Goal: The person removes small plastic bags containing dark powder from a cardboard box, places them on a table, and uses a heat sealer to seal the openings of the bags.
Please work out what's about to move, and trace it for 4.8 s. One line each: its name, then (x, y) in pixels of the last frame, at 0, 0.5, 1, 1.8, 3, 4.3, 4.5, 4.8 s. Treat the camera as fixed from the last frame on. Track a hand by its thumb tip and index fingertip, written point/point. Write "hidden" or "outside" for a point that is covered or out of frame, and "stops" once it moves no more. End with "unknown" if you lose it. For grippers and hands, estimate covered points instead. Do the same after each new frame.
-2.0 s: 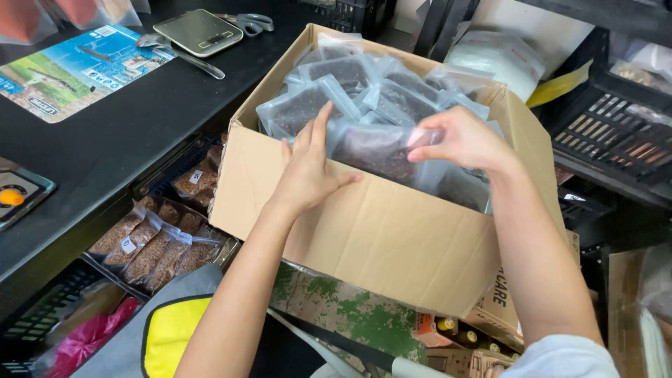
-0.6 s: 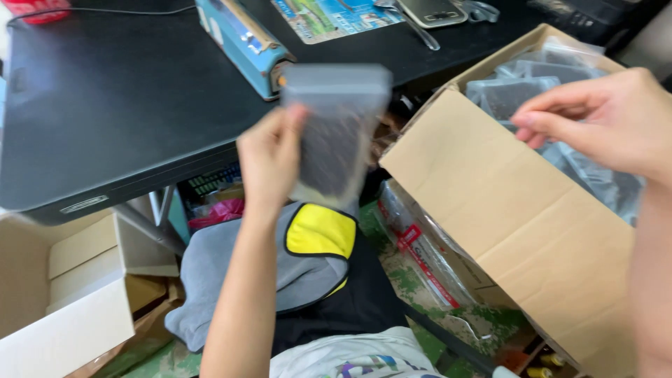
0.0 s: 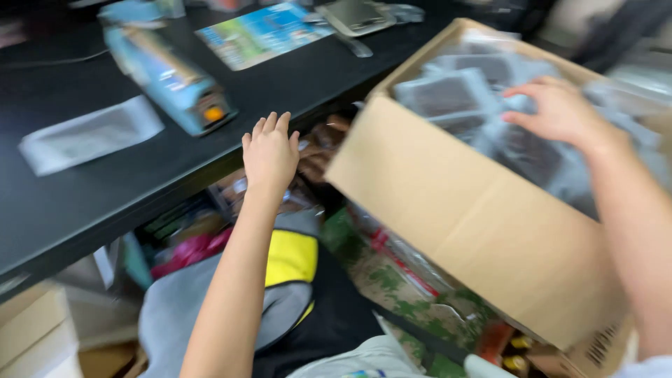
bunch of frosted pouches of dark powder: hidden (494, 127) (467, 87) (5, 162) hidden (13, 142) stops
bunch of frosted pouches of dark powder: hidden hidden hidden hidden (410, 126) (118, 173) (108, 172) (108, 172)
left hand: (295, 136)/(285, 115) (470, 119)/(443, 109) (409, 65)/(410, 70) outside (402, 147)/(392, 101) (200, 157)/(181, 149) (370, 128)/(362, 120) (448, 159)/(423, 107)
right hand: (504, 118)/(504, 97) (501, 139)/(528, 116) (502, 120)/(506, 98) (83, 142)/(65, 112) (464, 160)/(487, 143) (312, 145)/(299, 129) (428, 114)/(422, 97) (553, 138)/(559, 134)

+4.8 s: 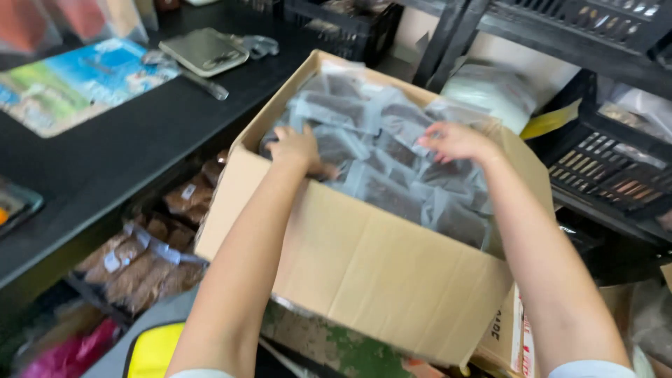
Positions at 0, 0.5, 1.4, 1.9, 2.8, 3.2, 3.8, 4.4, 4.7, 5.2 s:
frosted pouch of dark powder: (331, 147) (320, 160) (102, 162) outside hidden hidden hidden hidden hidden hidden
bunch of frosted pouches of dark powder: (399, 124) (351, 129) (182, 109) (32, 178) outside outside hidden hidden hidden hidden
bunch of frosted pouches of dark powder: hidden hidden hidden hidden hidden hidden hidden (461, 139) (409, 142) (402, 176)
left hand: (338, 175)/(304, 129) (316, 199)/(308, 144) (121, 221)/(57, 147) outside outside outside (357, 164)/(352, 151) (434, 165)/(404, 115) (422, 137)/(403, 116) (409, 142)/(394, 146)
right hand: (420, 139)/(425, 135) (338, 133)/(353, 132) (217, 134)/(224, 125) (98, 192)/(122, 179) outside outside (408, 139)/(404, 127) (479, 136)/(498, 114) (459, 139)/(465, 123) (442, 153)/(454, 157)

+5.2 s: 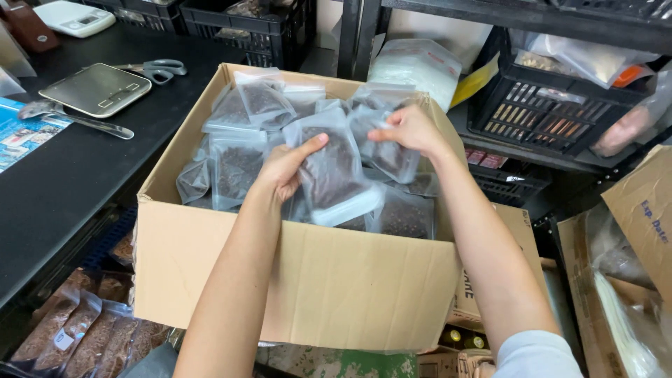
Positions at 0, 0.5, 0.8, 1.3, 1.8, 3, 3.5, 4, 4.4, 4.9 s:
bunch of frosted pouches of dark powder: (331, 168) (311, 150) (304, 153) outside outside outside stops
frosted pouch of dark powder: hidden hidden hidden (214, 154) outside outside stops
bunch of frosted pouches of dark powder: hidden hidden hidden hidden hidden hidden hidden (361, 157) (346, 147) (336, 162)
left hand: (330, 133)/(321, 138) (306, 112)/(307, 119) (298, 110)/(302, 116) (53, 199)/(70, 181) outside (67, 237)/(42, 230) (298, 186)/(300, 147) (297, 148)/(315, 141) (310, 145)/(319, 141) (303, 145)/(313, 144)
right hand: (372, 135)/(385, 136) (374, 187)/(374, 177) (363, 202)/(364, 171) (238, 164)/(184, 29) outside (28, 227)/(10, 238) (343, 176)/(348, 168) (359, 162)/(355, 154) (338, 125)/(337, 130) (323, 134)/(329, 147)

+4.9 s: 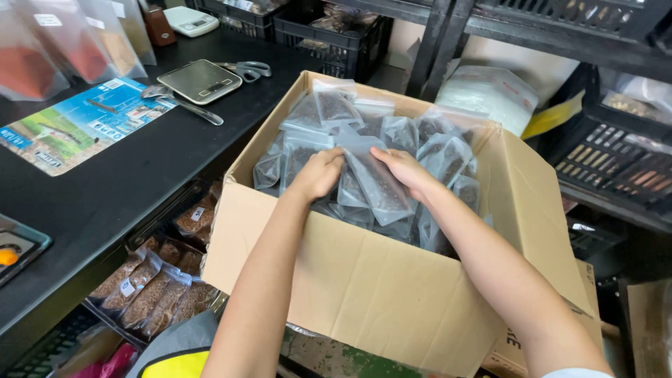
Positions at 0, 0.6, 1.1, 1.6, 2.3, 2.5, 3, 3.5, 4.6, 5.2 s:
blue heat sealer: (19, 247) (19, 247) (19, 247) (19, 247) (19, 247) (19, 247) (19, 247) (19, 247) (52, 220) (20, 244)
bunch of frosted pouches of dark powder: (375, 178) (370, 176) (353, 161) (344, 148) (273, 185) (197, 207) outside outside stops
frosted pouch of dark powder: hidden hidden hidden hidden (368, 135) (261, 151) (48, 275) (28, 286) outside outside
left hand: (345, 157)/(355, 158) (369, 168)/(355, 173) (356, 160)/(348, 162) (336, 138)/(342, 144) (269, 178)/(271, 168) (195, 209)/(194, 194) (10, 236)/outside outside outside outside
right hand: (367, 149)/(371, 162) (366, 139)/(366, 152) (370, 167)/(370, 159) (474, 235)/(475, 231) (395, 91)/(394, 81) (267, 100)/(270, 87) outside (12, 374)/outside (117, 274)/(106, 225) outside

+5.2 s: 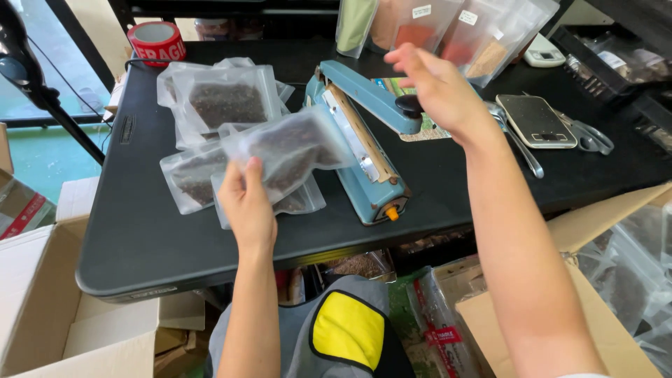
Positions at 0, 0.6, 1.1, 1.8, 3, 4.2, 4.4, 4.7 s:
frosted pouch of dark powder: (254, 138) (254, 138) (254, 138) (254, 138) (254, 138) (271, 128) (240, 98) (318, 136)
frosted pouch of dark powder: (289, 152) (319, 141) (315, 144) (314, 144) (319, 139) (302, 177) stops
left hand: (251, 159)/(258, 179) (297, 146)/(290, 135) (299, 150)/(293, 140) (299, 151)/(293, 140) (298, 146)/(293, 136) (238, 113)/(229, 134) (193, 91)/(199, 117) (274, 127)/(267, 151)
right hand: (406, 47)/(384, 64) (370, 97)/(371, 109) (381, 121)/(371, 117) (385, 126)/(373, 118) (409, 136)/(398, 156) (400, 94)/(386, 111) (396, 91)/(384, 110) (400, 91)/(386, 106)

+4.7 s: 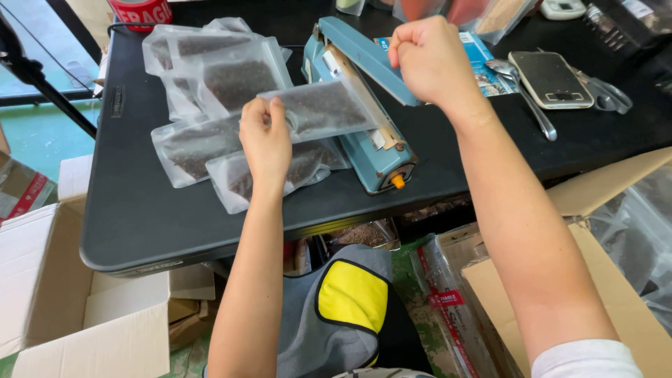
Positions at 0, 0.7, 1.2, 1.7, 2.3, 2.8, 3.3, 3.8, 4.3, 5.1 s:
blue heat sealer: (359, 110) (352, 111) (355, 113) (353, 113) (357, 112) (361, 108) (369, 104) (376, 111) (369, 117) (364, 120)
frosted pouch of dark powder: (320, 110) (307, 112) (305, 113) (301, 114) (310, 112) (322, 109) (307, 123) stops
bunch of frosted pouches of dark powder: (239, 80) (239, 80) (239, 80) (239, 80) (239, 80) (239, 80) (260, 74) (266, 42) (325, 116) (321, 125)
left hand: (273, 101)/(267, 129) (272, 108)/(270, 133) (273, 111)/(271, 134) (273, 109)/(269, 134) (274, 110)/(275, 134) (277, 109)/(279, 131) (219, 67)/(221, 97) (175, 29)/(183, 66) (266, 81)/(286, 79) (294, 92)/(291, 91)
right hand: (410, 55)/(395, 73) (408, 101)/(392, 112) (408, 102)/(392, 115) (408, 104)/(393, 117) (406, 98)/(397, 121) (405, 91)/(396, 113) (412, 66)/(397, 88) (423, 53)/(405, 75) (424, 63)/(405, 80) (413, 107)/(396, 122)

